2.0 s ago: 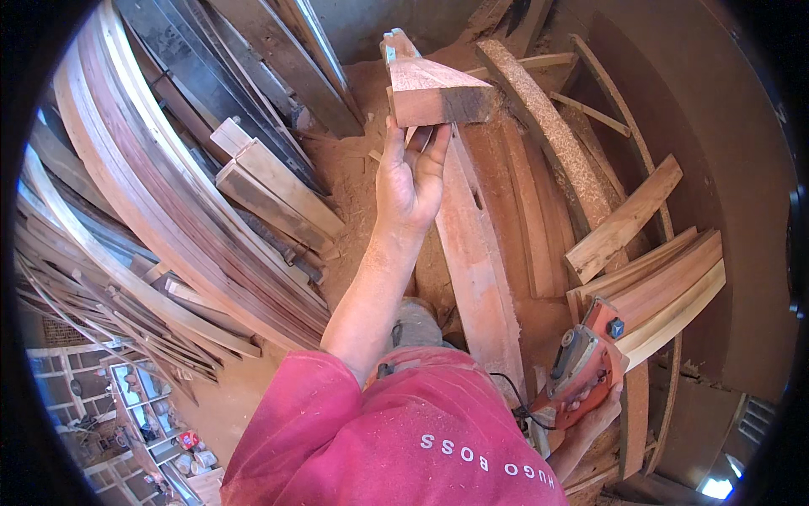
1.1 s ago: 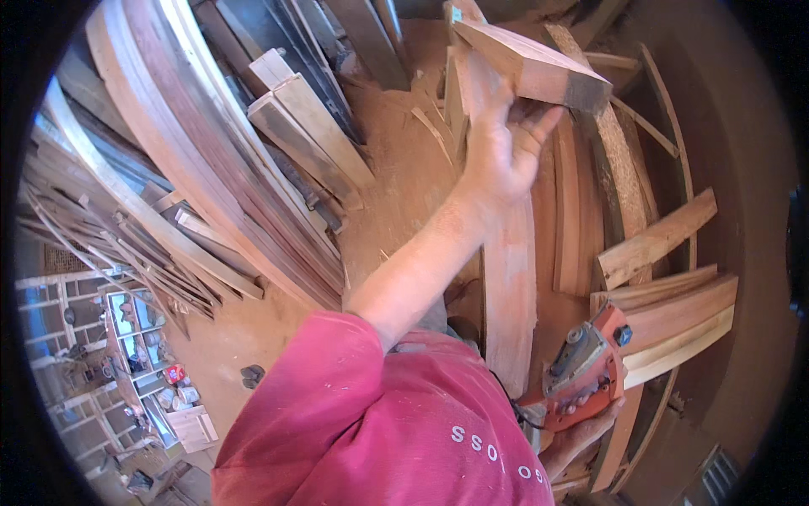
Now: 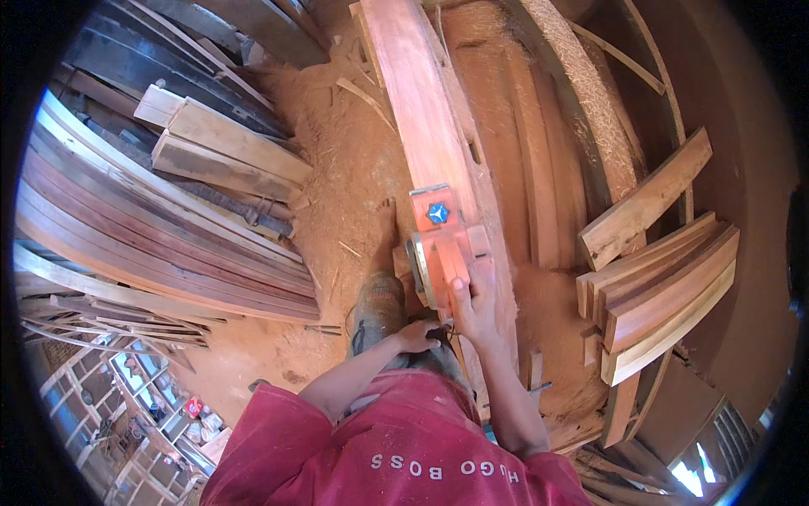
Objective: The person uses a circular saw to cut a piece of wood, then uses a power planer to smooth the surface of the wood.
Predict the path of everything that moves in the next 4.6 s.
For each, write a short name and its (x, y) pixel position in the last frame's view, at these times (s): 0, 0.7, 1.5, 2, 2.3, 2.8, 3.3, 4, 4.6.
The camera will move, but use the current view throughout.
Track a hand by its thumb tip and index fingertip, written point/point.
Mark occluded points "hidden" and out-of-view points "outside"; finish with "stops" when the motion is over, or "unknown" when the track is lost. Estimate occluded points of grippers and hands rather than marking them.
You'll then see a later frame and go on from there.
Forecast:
orange electric hand planer: (445, 250) (411, 114) outside (453, 280) (447, 260) (406, 105) (378, 17) (399, 93) (453, 260)
black power cord: (447, 336) (423, 258) (372, 116) (396, 314) (393, 309) (382, 221) (385, 138) (359, 213) (384, 325)
left hand: (438, 345)/(447, 328) (417, 295)/(416, 290) (342, 182)/(341, 186) (367, 280)/(362, 276) (363, 280)/(356, 277) (348, 258)/(344, 260) (370, 218)/(366, 216) (302, 214)/(322, 236) (343, 265)/(348, 290)
right hand: (455, 279)/(449, 272) (414, 125)/(414, 135) outside (463, 318)/(460, 316) (456, 298)/(454, 300) (413, 86)/(414, 113) outside/(379, 5) (412, 76)/(415, 98) (468, 289)/(462, 300)

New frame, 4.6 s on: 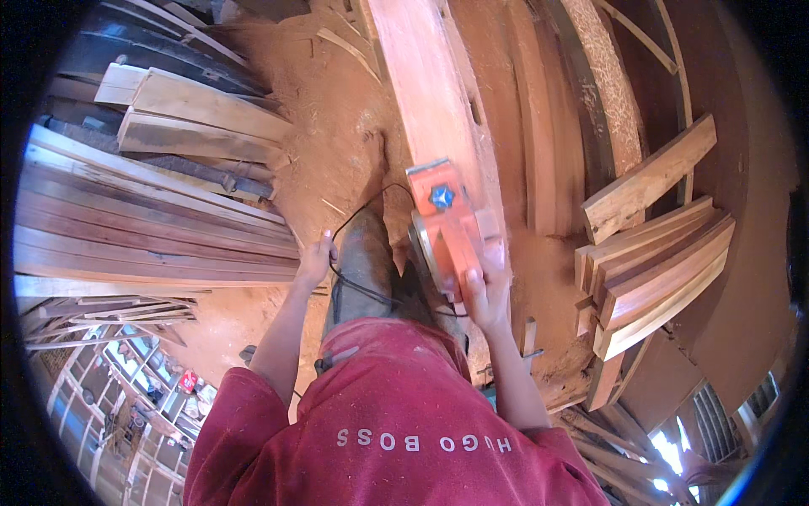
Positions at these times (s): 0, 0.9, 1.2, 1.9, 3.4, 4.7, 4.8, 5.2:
orange electric hand planer: (450, 234) (380, 2) outside outside (428, 24) (481, 259) (478, 245) (453, 119)
black power cord: (373, 295) (376, 150) (370, 107) (349, 33) (359, 188) (398, 301) (391, 295) (365, 236)
left hand: (327, 233)/(333, 259) (305, 193)/(327, 210) (305, 165)/(330, 180) (288, 106)/(325, 113) (273, 146)/(291, 172) (348, 230)/(347, 254) (338, 226)/(340, 250) (296, 176)/(308, 204)
right hand: (468, 268)/(460, 277) outside/(404, 12) outside outside (440, 33)/(438, 57) (494, 295)/(484, 294) (492, 280)/(482, 284) (470, 143)/(464, 157)

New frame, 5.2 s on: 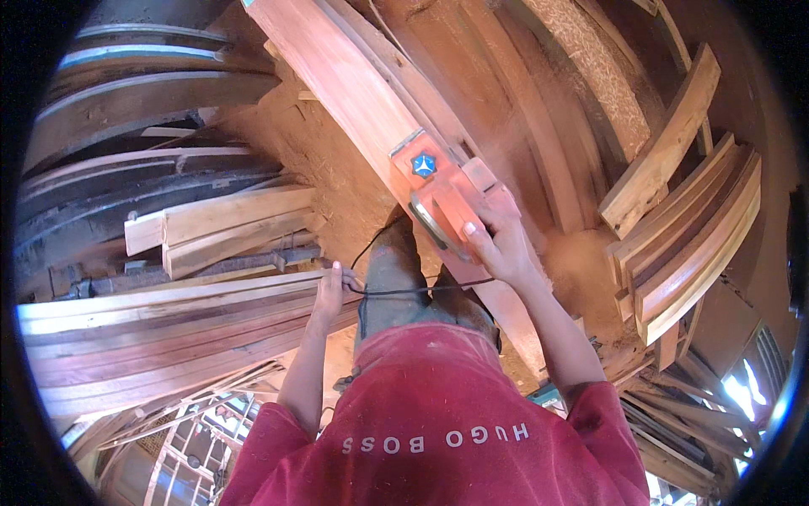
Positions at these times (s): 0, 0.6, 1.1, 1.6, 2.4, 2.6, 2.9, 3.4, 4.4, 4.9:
orange electric hand planer: (445, 202) (344, 61) (278, 0) (282, 2) (619, 392) (624, 389) (623, 396) (625, 388) (608, 386) (541, 343)
reddish wooden plank: (369, 114) (369, 114) (369, 114) (369, 114) (382, 161) (303, 172) (288, 184) (308, 195) (391, 244) (434, 181)
black power cord: (411, 291) (374, 207) (342, 143) (344, 144) (552, 415) (551, 411) (549, 417) (542, 406) (541, 415) (529, 394)
left hand: (335, 263)/(355, 278) (294, 215)/(319, 233) (287, 193)/(316, 208) (308, 197)/(336, 204) (392, 329)/(415, 299) (351, 462)/(370, 426) (361, 466)/(373, 436) (366, 466)/(381, 435) (357, 391)/(392, 348) (432, 246)/(425, 237)
right hand: (464, 228)/(467, 229) (347, 66)/(369, 84) outside/(286, 1) outside (621, 412)/(619, 404) (627, 410)/(625, 401) (630, 420)/(627, 405) (632, 414)/(632, 399) (610, 417)/(610, 401) (555, 369)/(549, 361)

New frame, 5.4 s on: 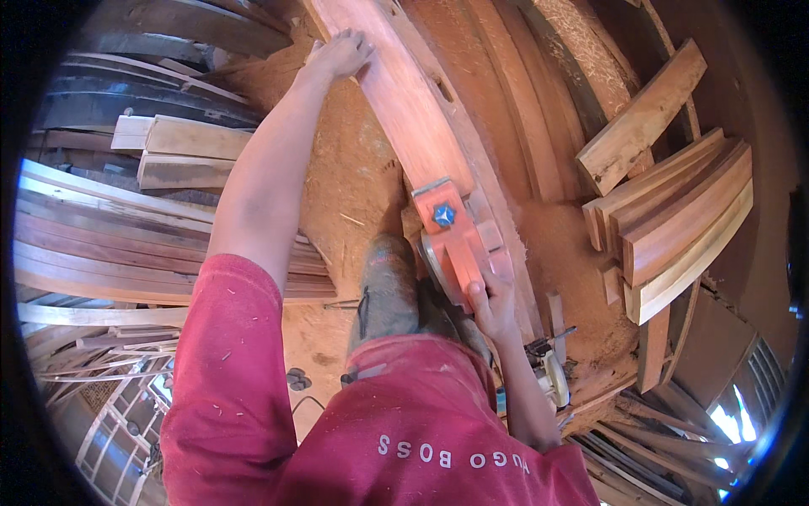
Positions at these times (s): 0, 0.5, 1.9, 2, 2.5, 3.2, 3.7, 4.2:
orange electric hand planer: (458, 247) (440, 214) (360, 70) (367, 61) (335, 31) outside outside outside
reddish wooden plank: (398, 95) (394, 84) (346, 21) stops
black power cord: hidden hidden (366, 144) (371, 134) (390, 133) (373, 101) (362, 72) (366, 67)
left hand: (370, 42)/(360, 32) (369, 36)/(360, 34) (347, 141)/(343, 130) (375, 169)/(370, 148) (407, 149)/(387, 149) (403, 144)/(388, 138) (403, 141)/(389, 131) (413, 160)/(398, 147)
right hand: (469, 281)/(466, 280) (450, 251)/(451, 256) (361, 69)/(376, 88) (360, 58)/(376, 79) (333, 19)/(350, 41) outside outside outside

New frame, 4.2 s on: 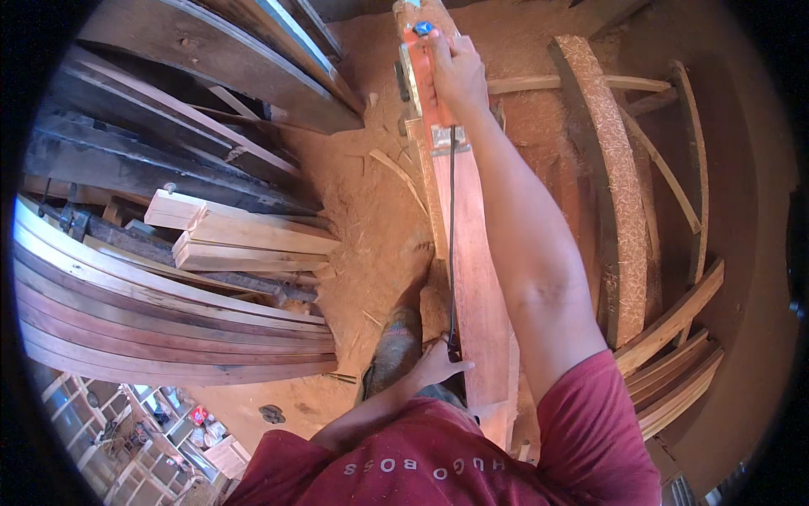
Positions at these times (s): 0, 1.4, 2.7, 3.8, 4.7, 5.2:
orange electric hand planer: (430, 78) (491, 403) (478, 214) (453, 71) (505, 423) (507, 386)
black power cord: (451, 240) (415, 408) (409, 297) (403, 202) (430, 424) (419, 402)
left hand: (470, 363)/(458, 337) (387, 380)/(388, 392) (351, 336)/(372, 349) (330, 274)/(372, 281) (414, 398)/(416, 403) (383, 373)/(388, 378)
right hand: (434, 37)/(433, 53) (496, 424)/(489, 421) (488, 199)/(476, 219) (471, 32)/(468, 45) (512, 444)/(504, 442) (515, 406)/(507, 399)

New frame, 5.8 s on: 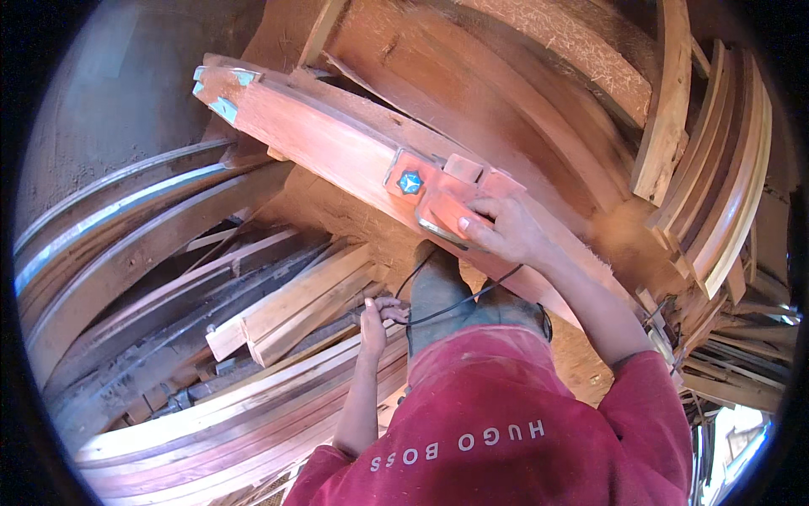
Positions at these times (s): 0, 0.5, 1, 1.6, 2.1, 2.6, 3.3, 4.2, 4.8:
orange electric hand planer: (445, 202) (357, 151) (287, 116) (231, 96) (468, 187) (588, 417) (485, 413) (479, 403) hidden
reddish wooden plank: (373, 164) (373, 164) (373, 164) (373, 164) (373, 164) (406, 176) (442, 188) (446, 185) (426, 179)
black power cord: (458, 302) (428, 276) (394, 242) (343, 208) (431, 298) (534, 397) (542, 324) stops
left hand: (365, 298)/(398, 305) (335, 283)/(371, 291) (324, 274)/(361, 282) (308, 260)/(348, 258) (386, 227)/(360, 192) (376, 217)/(388, 169) (416, 230)/(454, 199) (454, 242)/(473, 209) (493, 254)/(513, 246)
right hand: (464, 225)/(475, 228) (366, 169)/(395, 174) (275, 125)/(304, 129) (201, 92)/(218, 89) (476, 218)/(490, 181) (599, 438)/(596, 428) (502, 417)/(497, 414) (492, 405)/(485, 401) (500, 388)/(499, 387)

